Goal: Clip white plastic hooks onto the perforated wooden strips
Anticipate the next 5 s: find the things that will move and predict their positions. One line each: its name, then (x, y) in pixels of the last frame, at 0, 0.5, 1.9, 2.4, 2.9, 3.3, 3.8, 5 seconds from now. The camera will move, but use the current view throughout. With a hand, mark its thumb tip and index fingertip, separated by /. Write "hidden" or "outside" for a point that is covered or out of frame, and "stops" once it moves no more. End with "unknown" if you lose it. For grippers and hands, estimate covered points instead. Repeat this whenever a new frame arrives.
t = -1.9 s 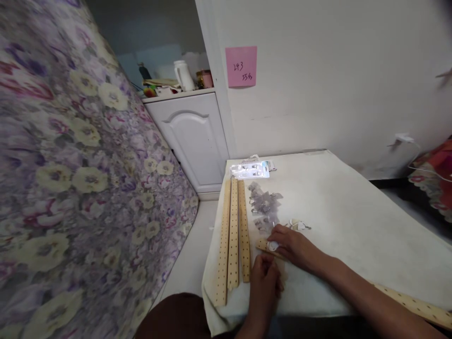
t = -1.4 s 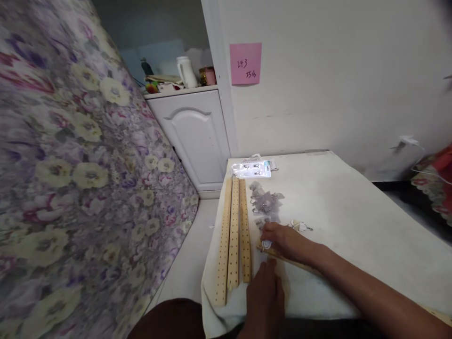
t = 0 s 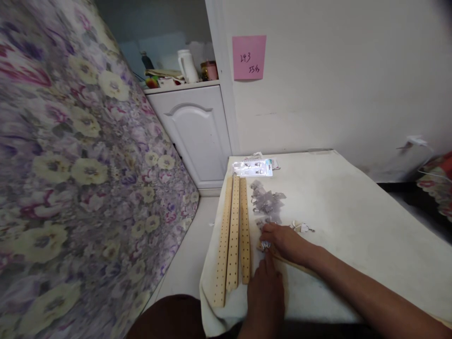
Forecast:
perforated wooden strip: (305, 269) (305, 269) (305, 269) (305, 269) (305, 269) (342, 280) (344, 287) (329, 298)
left hand: (272, 275)/(268, 252) (270, 274)/(267, 252) (271, 268)/(269, 250) (271, 270)/(270, 252) (273, 273)/(269, 250) (278, 280)/(276, 259) (283, 280)/(286, 281) (282, 280)/(286, 279)
right hand: (270, 246)/(265, 247) (269, 246)/(264, 247) (272, 253)/(264, 249) (270, 253)/(263, 250) (279, 250)/(269, 247) (343, 288)/(336, 268) (353, 300)/(344, 287) (344, 319)/(337, 303)

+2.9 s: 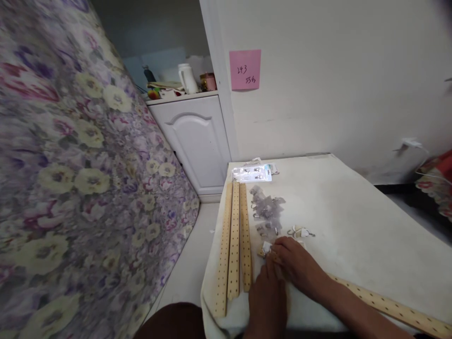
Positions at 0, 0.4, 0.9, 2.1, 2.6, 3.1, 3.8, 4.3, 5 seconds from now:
perforated wooden strip: (345, 284) (344, 285) (346, 293) (331, 305) (328, 304) (326, 301) stops
left hand: (275, 280)/(270, 256) (280, 287)/(277, 266) (285, 287)/(288, 288) (284, 287)/(288, 286) (286, 283)/(290, 284) stops
right hand: (280, 256)/(270, 253) (346, 294)/(337, 274) (356, 306)/(347, 293) (349, 327)/(341, 310) (349, 327)/(337, 307) (353, 335)/(335, 300) (301, 254)/(297, 251) (297, 252)/(290, 249) (303, 241)/(300, 242)

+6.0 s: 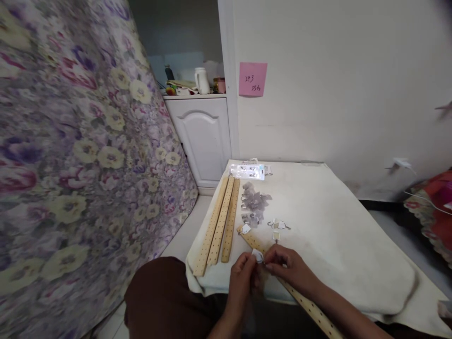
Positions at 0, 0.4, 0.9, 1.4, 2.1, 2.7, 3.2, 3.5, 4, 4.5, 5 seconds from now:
white plastic hook: (258, 255) (264, 269) (259, 249) (255, 241) (259, 243) stops
left hand: (256, 255)/(257, 266) (263, 260)/(258, 273) (249, 249)/(254, 256) (250, 251)/(253, 250) (253, 253)/(256, 251) stops
right hand: (267, 267)/(269, 266) (263, 260)/(266, 259) (262, 246)/(259, 241) (260, 238)/(254, 235) (264, 243)/(256, 239) (267, 245)/(257, 240) (267, 245)/(257, 240) (267, 245)/(257, 241) (268, 245)/(258, 241) (264, 246)/(258, 242) (262, 245)/(260, 244)

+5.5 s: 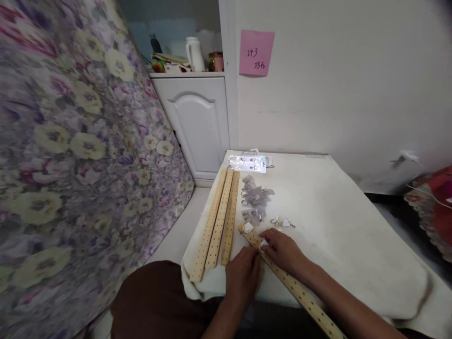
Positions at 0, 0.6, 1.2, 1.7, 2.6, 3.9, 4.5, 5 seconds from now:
white plastic hook: hidden hidden hidden hidden (280, 231) (291, 259) (293, 290) (294, 287)
left hand: (256, 256)/(260, 253) (257, 256)/(260, 252) (256, 256)/(260, 252) (256, 256)/(260, 251) (254, 255)/(253, 248) (284, 281)/(281, 270) (293, 295)/(292, 291) (295, 293)/(295, 288)
right hand: (266, 247)/(260, 238) (267, 248)/(261, 241) (266, 246)/(261, 243) (268, 250)/(260, 240) (287, 241)/(284, 240) (295, 265)/(299, 270) (300, 290)/(304, 294) (300, 284)/(302, 287)

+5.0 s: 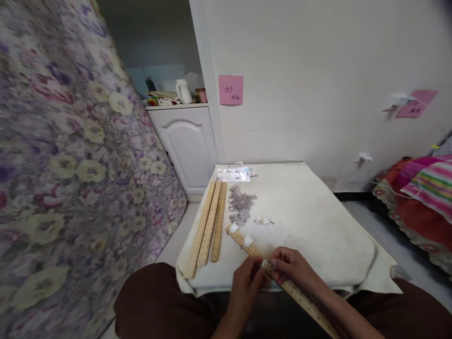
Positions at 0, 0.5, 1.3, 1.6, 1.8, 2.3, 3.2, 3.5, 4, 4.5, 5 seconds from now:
white plastic hook: (266, 265) (263, 263) (272, 259) (264, 254) stops
left hand: (266, 268)/(267, 266) (265, 267)/(264, 260) (261, 268)/(262, 267) (256, 268)/(259, 266) (258, 267)/(260, 262) stops
right hand: (269, 260)/(272, 265) (268, 279)/(270, 278) (270, 253)/(275, 255) (265, 250)/(268, 250) (264, 250)/(267, 249) (265, 251)/(265, 250) (265, 253)/(267, 252) stops

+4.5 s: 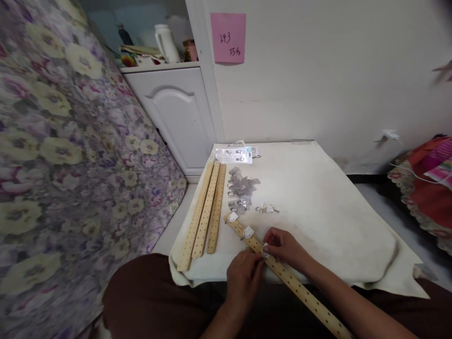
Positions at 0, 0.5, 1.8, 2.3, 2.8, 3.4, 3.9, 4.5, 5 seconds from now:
white plastic hook: (270, 208) (270, 208) (269, 209) (273, 212) (269, 278) (296, 314) (295, 280) (291, 274) (291, 275)
left hand: (261, 262)/(264, 261) (261, 263)/(264, 261) (256, 265)/(258, 257) (254, 266)/(256, 261) (278, 284)/(281, 293) (302, 317)/(302, 332) (286, 292)/(290, 300) (282, 278)/(292, 288) (285, 276)/(294, 288)
right hand: (265, 250)/(267, 245) (265, 250)/(267, 246) (278, 213)/(277, 209) (284, 218)/(284, 221) (286, 288)/(283, 293) (291, 299)/(295, 302) (294, 273)/(297, 273) (291, 268)/(293, 269) (293, 269)/(293, 270)

